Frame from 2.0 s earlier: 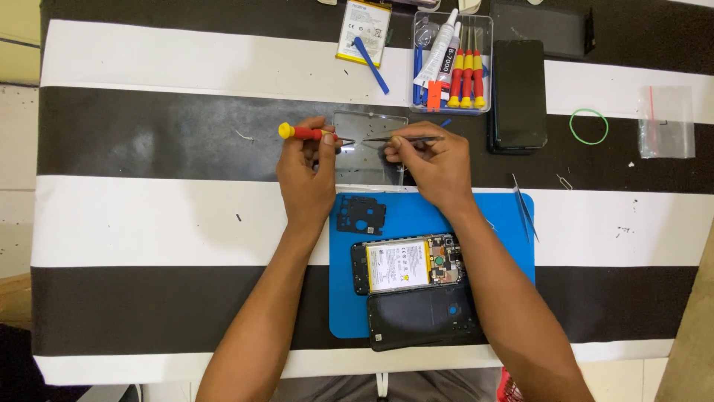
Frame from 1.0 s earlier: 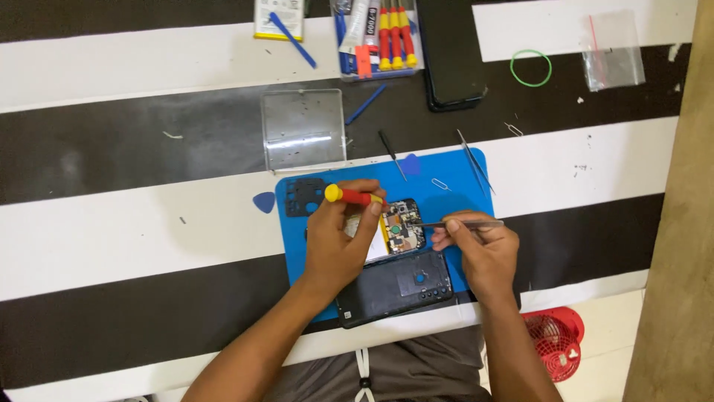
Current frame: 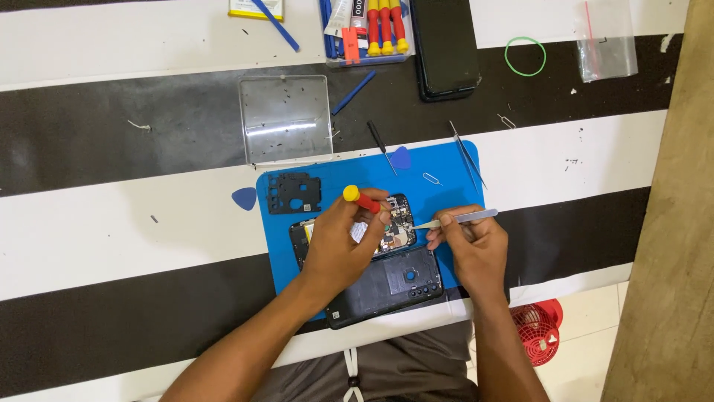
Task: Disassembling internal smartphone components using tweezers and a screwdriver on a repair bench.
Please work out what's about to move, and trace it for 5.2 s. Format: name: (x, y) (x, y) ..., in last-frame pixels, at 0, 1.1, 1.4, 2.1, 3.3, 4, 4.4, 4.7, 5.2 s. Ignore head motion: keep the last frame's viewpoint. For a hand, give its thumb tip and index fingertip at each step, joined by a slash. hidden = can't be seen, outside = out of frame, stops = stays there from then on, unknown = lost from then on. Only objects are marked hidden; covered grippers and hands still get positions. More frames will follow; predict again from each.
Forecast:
red and yellow screwdriver: (367, 203) (265, 157) (283, 159) (282, 160) (284, 161) (360, 202) (367, 205) (369, 207) (376, 209)
straight metal tweezers: (456, 219) (442, 194) (421, 194) (422, 197) (423, 200) (455, 218) stops
left hand: (384, 214)/(384, 192) (287, 160)/(285, 140) (304, 164)/(301, 145) (307, 166)/(304, 147) (307, 166)/(306, 146) (380, 214)/(379, 193) (385, 217)/(385, 194) (387, 219)/(386, 194) (390, 225)/(391, 200)
right hand: (445, 216)/(440, 219) (425, 193)/(420, 193) (411, 192)/(403, 190) (414, 193)/(409, 192) (412, 194)/(404, 195) (445, 216)/(439, 218) stops

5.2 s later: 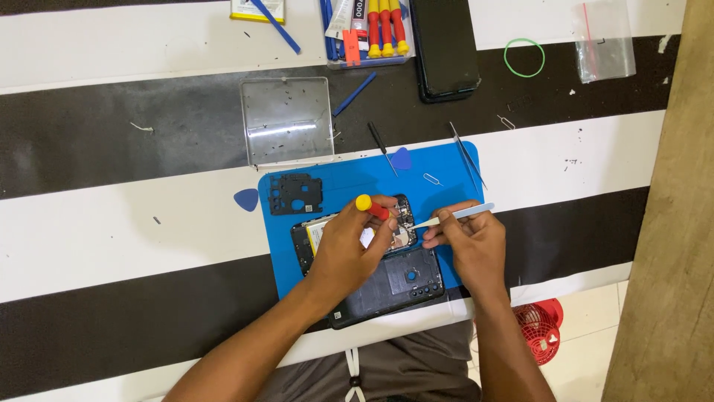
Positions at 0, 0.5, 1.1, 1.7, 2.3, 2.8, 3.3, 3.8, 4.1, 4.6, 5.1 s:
red and yellow screwdriver: (377, 210) (340, 193) (335, 186) (335, 186) (335, 185) (335, 186) (335, 185) (343, 190) (370, 208) stops
straight metal tweezers: (453, 216) (450, 210) (448, 208) (448, 200) (449, 200) (448, 199) (448, 201) (458, 207) stops
left hand: (391, 225)/(392, 200) (360, 201)/(360, 183) (356, 195)/(355, 179) (355, 196)/(355, 178) (356, 195)/(355, 179) (357, 194)/(356, 178) (356, 195)/(355, 179) (362, 200)/(363, 180) (389, 219)/(388, 197) stops
right hand: (443, 214)/(438, 216) (443, 206)/(439, 206) (437, 204)/(432, 204) (433, 196)/(424, 203) (432, 199)/(425, 203) (428, 199)/(421, 204) (430, 199)/(424, 205) (446, 206)/(442, 208) (443, 215)/(437, 215) stops

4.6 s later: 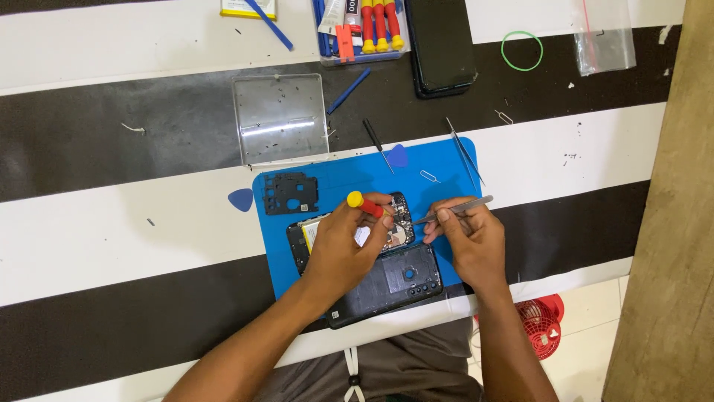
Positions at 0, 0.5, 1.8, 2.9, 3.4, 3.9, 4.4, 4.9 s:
straight metal tweezers: (454, 210) (454, 208) (460, 206) (461, 224) stops
right hand: (442, 210)/(436, 211) (440, 210)/(436, 209) (442, 209)/(435, 214) (444, 221)/(440, 224) stops

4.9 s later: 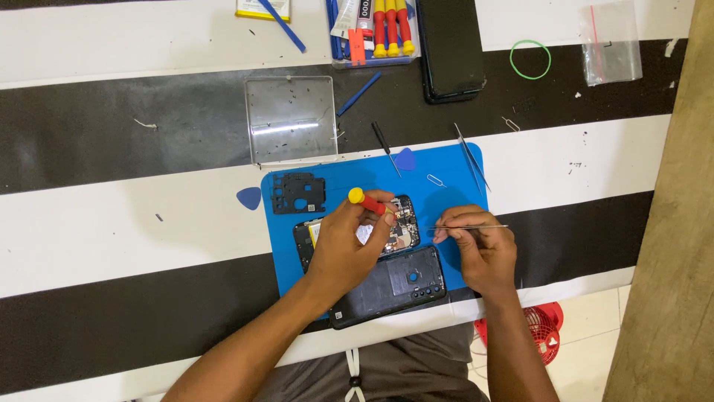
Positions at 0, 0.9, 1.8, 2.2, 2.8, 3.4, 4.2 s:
red and yellow screwdriver: (373, 204) (372, 204) (373, 204) (373, 205) (382, 210) (384, 213) (386, 214)
straight metal tweezers: (467, 227) (469, 233) (455, 254) (455, 253) (456, 249) (460, 244) (459, 242)
right hand: (449, 225)/(445, 228) (448, 228)/(444, 229) (436, 244)/(435, 242) (436, 242)/(434, 242) (437, 241)/(436, 242) stops

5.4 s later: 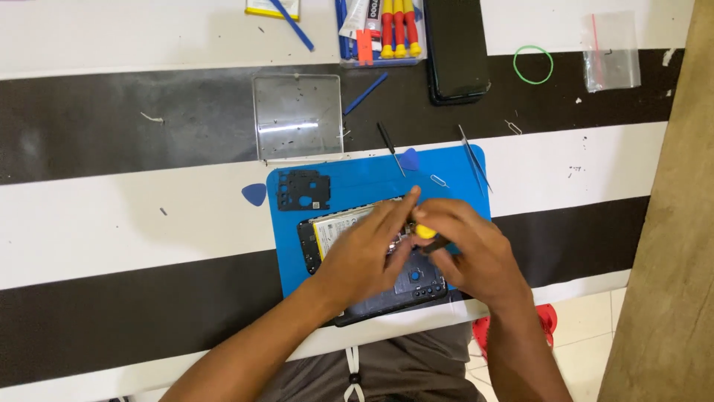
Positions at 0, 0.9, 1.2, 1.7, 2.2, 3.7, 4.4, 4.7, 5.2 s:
red and yellow screwdriver: (422, 232) (460, 237) (441, 244) (453, 233) (457, 227) (442, 228) (440, 230) (439, 237) (448, 227)
left hand: (410, 237)/(422, 193) (392, 215)/(401, 188) (392, 215)/(401, 190) stops
right hand: (418, 236)/(412, 215) (442, 241)/(490, 223) (422, 243)/(437, 243) (438, 237)/(465, 208) (440, 233)/(481, 200) (433, 233)/(445, 208) (428, 237)/(440, 210) (432, 240)/(434, 224) (426, 234)/(456, 206)

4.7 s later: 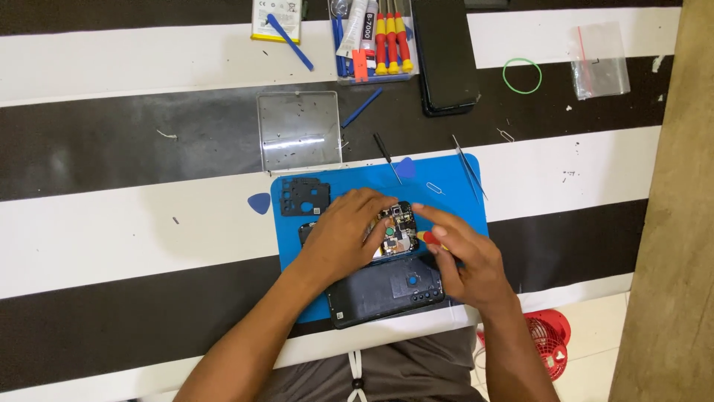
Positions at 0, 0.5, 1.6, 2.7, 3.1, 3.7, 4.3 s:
red and yellow screwdriver: (431, 238) (441, 230) (433, 229) (433, 229) (439, 224) (440, 223) (434, 227)
left hand: (387, 221)/(396, 200) (387, 221)/(395, 200) (387, 221)/(396, 201) (382, 224)/(397, 199) (383, 225)/(397, 198) (375, 215)/(393, 193) (369, 209)/(388, 189)
right hand: (425, 242)/(424, 225) (422, 238)/(447, 209) (424, 234)/(435, 211) (425, 233)/(433, 212) (429, 229)/(446, 205) (427, 231)/(446, 204) (427, 231)/(438, 209)

